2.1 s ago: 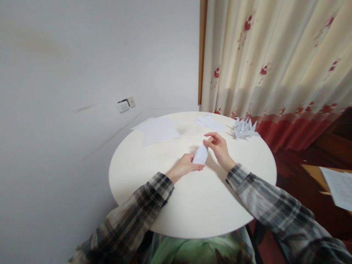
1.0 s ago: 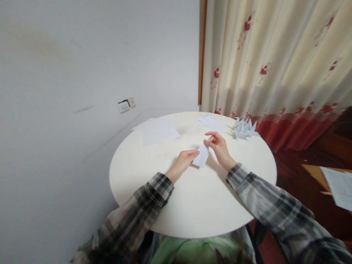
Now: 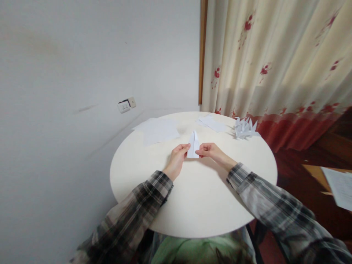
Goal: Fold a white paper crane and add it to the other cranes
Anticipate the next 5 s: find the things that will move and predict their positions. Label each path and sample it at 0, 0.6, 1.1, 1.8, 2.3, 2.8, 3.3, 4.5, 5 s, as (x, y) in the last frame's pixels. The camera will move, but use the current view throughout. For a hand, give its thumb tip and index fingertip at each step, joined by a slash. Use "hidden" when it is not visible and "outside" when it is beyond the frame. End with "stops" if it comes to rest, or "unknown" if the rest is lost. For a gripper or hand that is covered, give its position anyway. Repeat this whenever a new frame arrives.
white origami paper crane: (194, 146) (195, 142) (195, 139) (195, 153) (198, 153) (197, 154) (197, 155) (195, 152) (195, 152)
left hand: (192, 145)/(191, 147) (194, 147)/(192, 153) (196, 146)/(193, 155) (194, 155)/(193, 158) (192, 153)/(191, 147) (193, 152)/(193, 150) (194, 155)/(192, 153) (187, 150)/(185, 148) (192, 149)/(189, 149)
right hand: (195, 152)/(200, 154) (197, 149)/(201, 157) (199, 147)/(204, 155) (199, 154)/(200, 157) (199, 152)/(198, 148) (202, 150)/(203, 150) (202, 151)/(202, 152) (204, 151)/(204, 152) (200, 151)/(201, 154)

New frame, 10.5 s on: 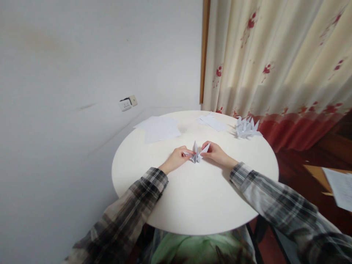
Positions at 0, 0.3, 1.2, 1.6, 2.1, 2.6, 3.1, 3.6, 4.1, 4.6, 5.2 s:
white origami paper crane: (196, 154) (196, 153) (198, 155) (197, 155) (197, 155) (199, 154) (202, 155) (202, 159) (202, 155) (203, 152) (203, 151)
left hand: (192, 156)/(195, 155) (194, 155)/(195, 153) (196, 156)/(195, 155) (197, 155)/(194, 154) (197, 155)/(194, 154) (196, 156)/(196, 156) (195, 148)/(196, 153) (197, 153)/(197, 151) (194, 152)/(195, 154) (195, 150)/(197, 151) (197, 151)/(195, 153)
right hand: (201, 155)/(202, 150) (201, 154)/(202, 149) (197, 153)/(200, 154) (197, 154)/(199, 154) (197, 154)/(199, 154) (198, 149)/(197, 150) (199, 150)/(201, 153) (198, 154)/(201, 155) (198, 152)/(201, 154) (199, 149)/(200, 151) (199, 148)/(200, 151)

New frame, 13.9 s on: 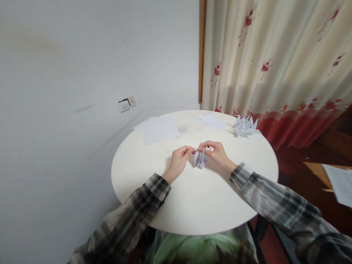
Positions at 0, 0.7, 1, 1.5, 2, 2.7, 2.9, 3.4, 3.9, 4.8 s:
left hand: (193, 149)/(195, 152) (195, 150)/(195, 151) (194, 149)/(196, 150) (195, 150)/(196, 150) (198, 153)/(197, 152) (195, 150)/(197, 151) (195, 150)/(196, 151) (193, 149)/(190, 145) (194, 155)/(193, 155) (193, 157)/(191, 156)
right hand: (200, 148)/(200, 150) (198, 149)/(199, 151) (198, 149)/(199, 151) (199, 150)/(200, 152) (199, 152)/(200, 154) (199, 151)/(201, 154) (198, 151)/(201, 153) (199, 151)/(200, 143) (199, 154)/(200, 153) (202, 156)/(203, 155)

